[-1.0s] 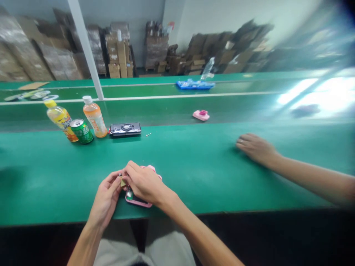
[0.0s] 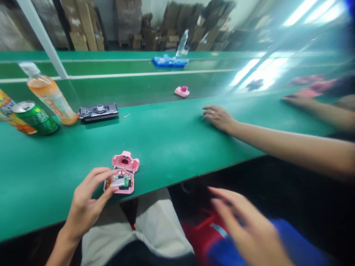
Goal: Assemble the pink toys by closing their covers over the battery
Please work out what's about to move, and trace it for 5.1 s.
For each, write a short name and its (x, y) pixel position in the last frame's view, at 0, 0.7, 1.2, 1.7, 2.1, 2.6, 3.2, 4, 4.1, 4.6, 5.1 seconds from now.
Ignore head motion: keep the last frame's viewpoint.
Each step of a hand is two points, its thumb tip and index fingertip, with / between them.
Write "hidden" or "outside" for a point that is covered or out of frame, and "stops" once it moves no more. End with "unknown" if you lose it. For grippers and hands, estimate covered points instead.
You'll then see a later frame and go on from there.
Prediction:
pink toy camera: (122, 176) (123, 173) (124, 175) (124, 175) (125, 174) (125, 175) (124, 177) (105, 183) (95, 183) (92, 167) (108, 158)
small silver battery: (117, 182) (122, 182) (125, 184) (124, 183) (122, 179) (125, 182) (123, 184) (106, 189) (95, 190) hidden hidden
left hand: (114, 186)/(117, 175) (115, 186)/(119, 174) (111, 184)/(116, 179) (112, 185)/(116, 179) (111, 186)/(114, 179) (114, 189)/(118, 180) (114, 194)/(122, 176) (100, 199)/(86, 181) (86, 201)/(73, 179) (70, 162)/(85, 149) (89, 159)/(98, 146)
right hand: (208, 201)/(196, 190) (130, 183)/(118, 184) (136, 189)/(124, 187) (135, 188)/(124, 187) (131, 182)/(123, 182) (130, 185)/(122, 184) (130, 186)/(124, 178) (99, 167)/(111, 163) (98, 164)/(101, 159) (90, 161)/(74, 158) (105, 168)/(107, 167)

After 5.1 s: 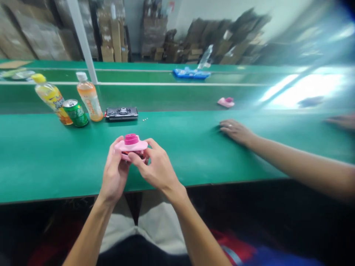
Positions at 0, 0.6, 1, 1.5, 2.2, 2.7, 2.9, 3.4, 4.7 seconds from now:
pink toy camera: (132, 148) (131, 149) (135, 151) (135, 153) (129, 151) (127, 157) (126, 157) (131, 161) hidden
left hand: (118, 145)/(124, 138) (120, 144)/(123, 139) (128, 147)/(132, 142) (126, 150)/(129, 142) (116, 148)/(120, 142) (112, 150)/(118, 147) (114, 151)/(118, 146) (121, 153)/(126, 151) (91, 166)/(94, 165)
right hand: (130, 154)/(130, 156) (133, 143)/(126, 152) (135, 144)/(134, 150) (133, 151)/(132, 151) (132, 159)/(130, 156) (139, 160)/(134, 165) (136, 158)/(138, 155) (132, 171)/(138, 169) (171, 120)/(173, 119)

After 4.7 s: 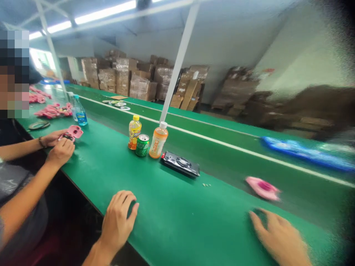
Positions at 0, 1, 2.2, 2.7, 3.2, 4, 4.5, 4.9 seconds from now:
pink toy camera: (71, 134) (71, 134) (71, 134) (97, 154) (98, 156) (203, 257) stops
small silver battery: hidden hidden hidden hidden hidden (163, 218) (167, 224) (165, 230)
left hand: (134, 203)/(136, 202) (137, 207)/(136, 196) (135, 200)/(135, 188) (95, 153)/(94, 154) (102, 151)/(99, 147) (163, 217)/(164, 223) (169, 220)/(171, 222) (173, 222)/(173, 224)
right hand: (250, 210)/(253, 209) (251, 213)/(255, 209) (249, 210)/(257, 208) (154, 202)/(150, 190) (95, 155)/(100, 146) (205, 218)/(199, 203) (169, 227)/(167, 233) (170, 226)/(167, 223)

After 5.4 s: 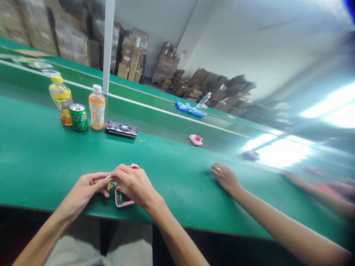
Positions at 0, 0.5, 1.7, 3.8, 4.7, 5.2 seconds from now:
pink toy camera: (125, 191) (125, 191) (125, 191) (124, 181) (121, 189) (105, 183)
small silver battery: (110, 184) (109, 187) (120, 194) (124, 197) (123, 195) (106, 186)
left hand: (112, 178)/(116, 176) (113, 181)/(116, 178) (123, 189)/(120, 190) (107, 210)/(117, 198) (112, 205)/(123, 195) (89, 178)/(96, 166)
right hand: (114, 177)/(111, 179) (116, 180)/(110, 186) (202, 247)/(200, 241) (127, 202)/(119, 193) (111, 164)/(125, 168) (117, 169)/(114, 165)

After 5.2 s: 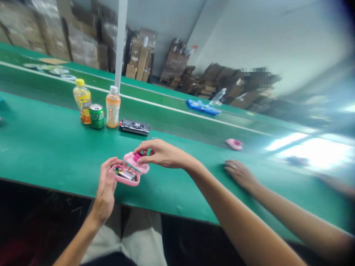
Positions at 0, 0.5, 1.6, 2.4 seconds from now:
pink toy camera: (130, 170) (137, 160) (137, 159) (138, 165)
left hand: (113, 167)/(116, 158) (125, 155)/(128, 147) (127, 155)/(131, 151) (135, 165)/(132, 153)
right hand: (137, 160)/(133, 157) (136, 149)/(133, 148) (140, 168)/(139, 161) (145, 165)/(146, 159)

